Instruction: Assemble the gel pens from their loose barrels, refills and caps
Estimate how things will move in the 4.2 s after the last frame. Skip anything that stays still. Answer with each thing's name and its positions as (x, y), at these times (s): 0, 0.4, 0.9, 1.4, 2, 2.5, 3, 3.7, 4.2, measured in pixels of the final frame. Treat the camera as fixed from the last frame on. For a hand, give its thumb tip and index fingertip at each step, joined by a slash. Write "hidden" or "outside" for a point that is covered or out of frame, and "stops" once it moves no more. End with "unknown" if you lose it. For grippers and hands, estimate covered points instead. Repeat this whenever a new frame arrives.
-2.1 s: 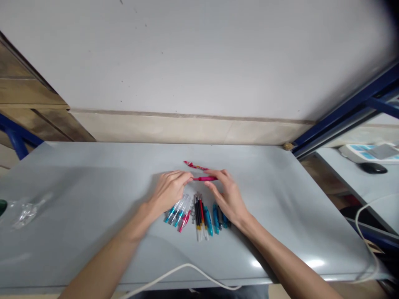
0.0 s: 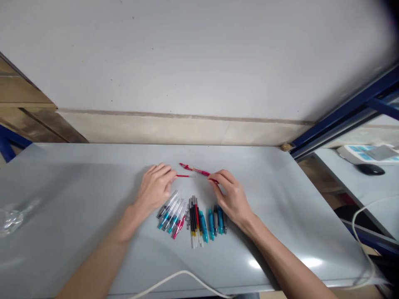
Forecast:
pink pen grip section: (214, 180) hidden hidden hidden (244, 214) (238, 235) (238, 235) hidden hidden
red ink refill: (181, 176) (180, 173) (182, 175) (182, 176) (183, 175) (186, 177) (199, 184) (204, 207) (204, 221)
left hand: (172, 177)/(174, 185) (174, 174)/(175, 180) (175, 175)/(176, 181) (176, 176)/(177, 182) (176, 178)/(176, 184) (182, 181)/(181, 188) (191, 188)/(196, 187) (186, 182)/(185, 180) (179, 182)/(178, 182)
right hand: (211, 182)/(205, 183) (190, 214)/(182, 218) (187, 220)/(185, 225) (189, 219)/(184, 224) (235, 195)/(237, 201) (224, 196)/(226, 202) (211, 182)/(204, 179) (202, 190)/(204, 202) (201, 195)/(210, 204)

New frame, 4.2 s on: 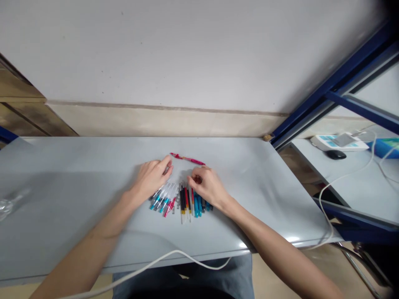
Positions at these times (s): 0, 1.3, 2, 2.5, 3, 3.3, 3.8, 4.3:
pink pen grip section: hidden hidden (222, 203) (212, 200) stops
pink pen grip section: (198, 162) (185, 163) (184, 156) (186, 159) (185, 166) (186, 169) (184, 170) (188, 170)
clear barrel with pink clip: (180, 157) (174, 163) (171, 161) (173, 162) (175, 167) (177, 170) stops
left hand: (170, 168)/(169, 168) (176, 165)/(177, 163) (171, 161)/(172, 163) (173, 163)/(174, 165) (169, 167)/(173, 174) (173, 169)/(171, 179) (173, 169)/(166, 180) (168, 173)/(170, 178)
right hand: (190, 178)/(198, 185) (191, 160)/(189, 165) (221, 194)/(229, 205) (211, 173)/(217, 183) (191, 160)/(192, 171) (192, 163)/(193, 174) (194, 167)/(187, 174) (186, 170)/(183, 166)

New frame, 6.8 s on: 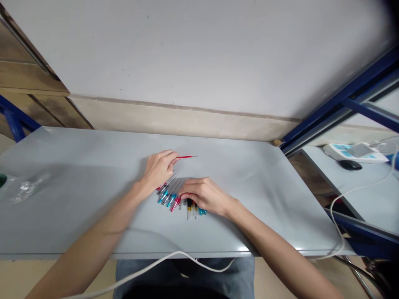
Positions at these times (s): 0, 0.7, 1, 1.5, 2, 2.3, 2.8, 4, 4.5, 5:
pink pen grip section: (194, 196) (193, 194) (192, 194) (227, 177) (223, 193) (224, 197) stops
red ink refill: (184, 157) (185, 158) (185, 158) (188, 160) (188, 160) (193, 160) (201, 156) (191, 197) (195, 200) (195, 197)
clear barrel with pink clip: hidden hidden hidden hidden hidden hidden (189, 163) (177, 162) (173, 161) (166, 158)
left hand: (175, 158)/(178, 163) (174, 159)/(177, 164) (174, 160)/(178, 165) (178, 161)/(180, 166) (180, 161)/(182, 166) (187, 163)/(192, 164) (187, 164)/(194, 160) (179, 163)/(180, 160) (174, 162)/(176, 159) (169, 161)/(171, 159)
right hand: (180, 196)/(180, 200) (183, 198)/(182, 205) (182, 198)/(181, 200) (224, 177)/(222, 181) (222, 176)/(219, 180) (204, 159)/(200, 153) (214, 149)/(207, 155) (191, 185)/(193, 184) stops

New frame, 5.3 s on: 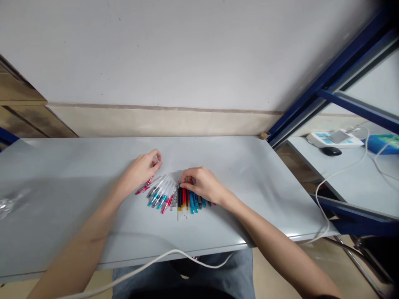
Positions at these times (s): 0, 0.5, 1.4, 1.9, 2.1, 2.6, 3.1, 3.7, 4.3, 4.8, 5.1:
red ink refill: (188, 199) (188, 199) (188, 199) (188, 199) (188, 199) (188, 199) (188, 199) (188, 199) (190, 185) (192, 181) (193, 179)
clear barrel with pink clip: (143, 188) (149, 189) (154, 183) stops
left hand: (161, 164)/(160, 163) (162, 175)/(156, 179) (162, 163)/(168, 158) (167, 166)/(166, 171) (166, 166)/(165, 173) (161, 162)/(165, 163) (159, 163)/(157, 169) (165, 166)/(155, 173) (165, 169)/(154, 173) (163, 164)/(160, 166) (165, 164)/(163, 165)
right hand: (182, 185)/(184, 187) (184, 181)/(184, 184) (185, 179)/(186, 183) (187, 178)/(187, 183) (190, 172)/(190, 177) (197, 164)/(196, 168) (195, 170)/(197, 175) (186, 179)/(197, 182) (190, 174)/(198, 178) (194, 170)/(200, 179) (197, 169)/(199, 177)

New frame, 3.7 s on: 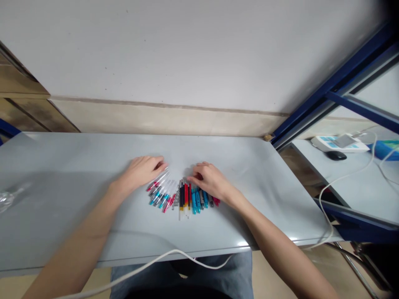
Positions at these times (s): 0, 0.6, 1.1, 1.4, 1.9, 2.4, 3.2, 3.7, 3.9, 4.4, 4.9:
red ink refill: (190, 195) (192, 184) (195, 181) (196, 179) (196, 176) (197, 173) (201, 157) (197, 153) (190, 153) stops
clear barrel with pink clip: (155, 182) (155, 182) (155, 182) (155, 182) (155, 182) (155, 182) (155, 182) (155, 182) (170, 165) stops
left hand: (167, 164)/(157, 172) (167, 167)/(156, 172) (165, 162)/(162, 164) (167, 162)/(165, 163) (166, 162)/(165, 164) (166, 162)/(165, 164) (167, 161)/(166, 164) (167, 160)/(169, 163) (173, 163)/(175, 164) (177, 164)/(180, 166) (179, 164)/(181, 166)
right hand: (188, 178)/(199, 182) (193, 174)/(200, 178) (196, 170)/(202, 179) (199, 168)/(201, 177) (204, 172)/(200, 178) (201, 166)/(202, 174) (204, 160)/(203, 164) (198, 155)/(197, 159) (198, 150)/(196, 155) (196, 152)/(193, 155) (202, 151)/(199, 154)

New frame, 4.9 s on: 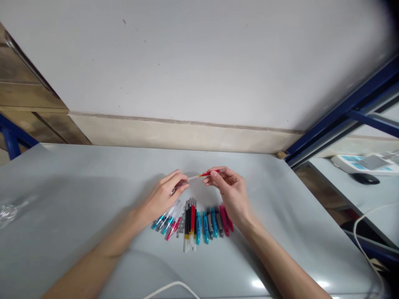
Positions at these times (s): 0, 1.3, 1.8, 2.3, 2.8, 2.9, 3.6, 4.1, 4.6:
red ink refill: (203, 175) (188, 180) (183, 177) (180, 176) (178, 176) (179, 176) (185, 180) stops
left hand: (186, 184)/(188, 186) (184, 182)/(188, 185) (180, 180)/(181, 184) (177, 179)/(177, 184) (176, 179)/(176, 184) (176, 179)/(176, 184) (180, 181)/(183, 184) (181, 182)/(185, 185) (179, 184)/(185, 186)
right hand: (212, 172)/(208, 174) (194, 190)/(194, 188) (182, 216)/(185, 210) (185, 208)/(185, 211) (183, 211)/(185, 208) (184, 211)/(185, 208) (204, 179)/(209, 176) (204, 181)/(208, 176) (202, 183)/(205, 180)

